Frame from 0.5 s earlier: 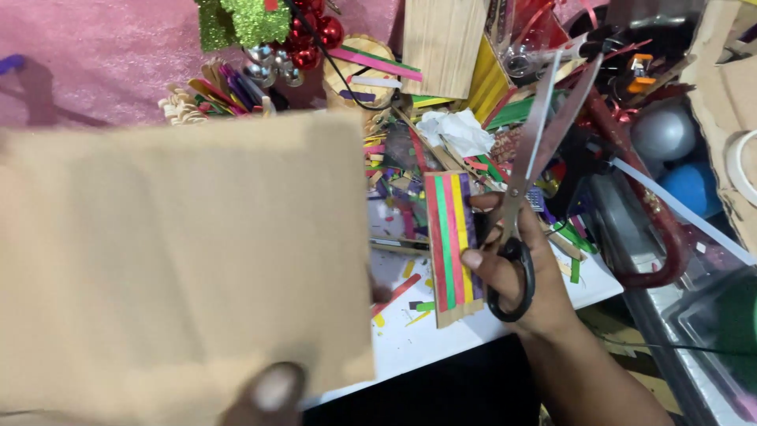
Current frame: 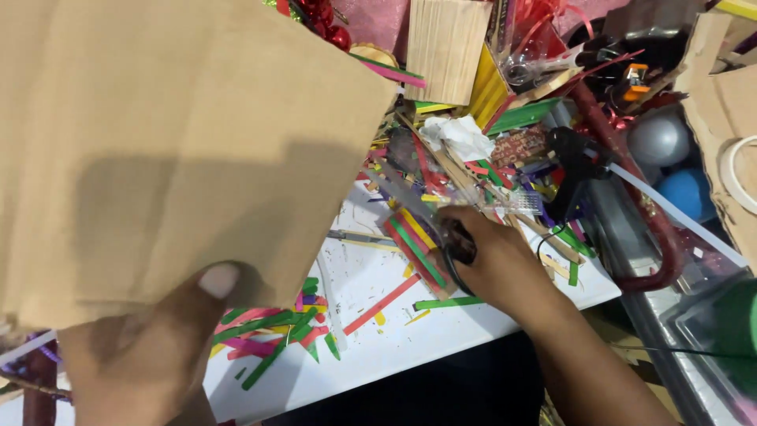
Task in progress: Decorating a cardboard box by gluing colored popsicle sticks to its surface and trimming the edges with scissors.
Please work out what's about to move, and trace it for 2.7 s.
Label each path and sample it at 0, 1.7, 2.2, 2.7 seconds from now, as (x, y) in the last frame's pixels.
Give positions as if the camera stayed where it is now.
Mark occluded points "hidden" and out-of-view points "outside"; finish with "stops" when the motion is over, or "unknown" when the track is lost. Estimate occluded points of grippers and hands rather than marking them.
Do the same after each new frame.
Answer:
brown cardboard sheet: hidden (721, 143) outside outside
cardboard panel with colored popsicle sticks: (416, 247) hidden (440, 251) (440, 251)

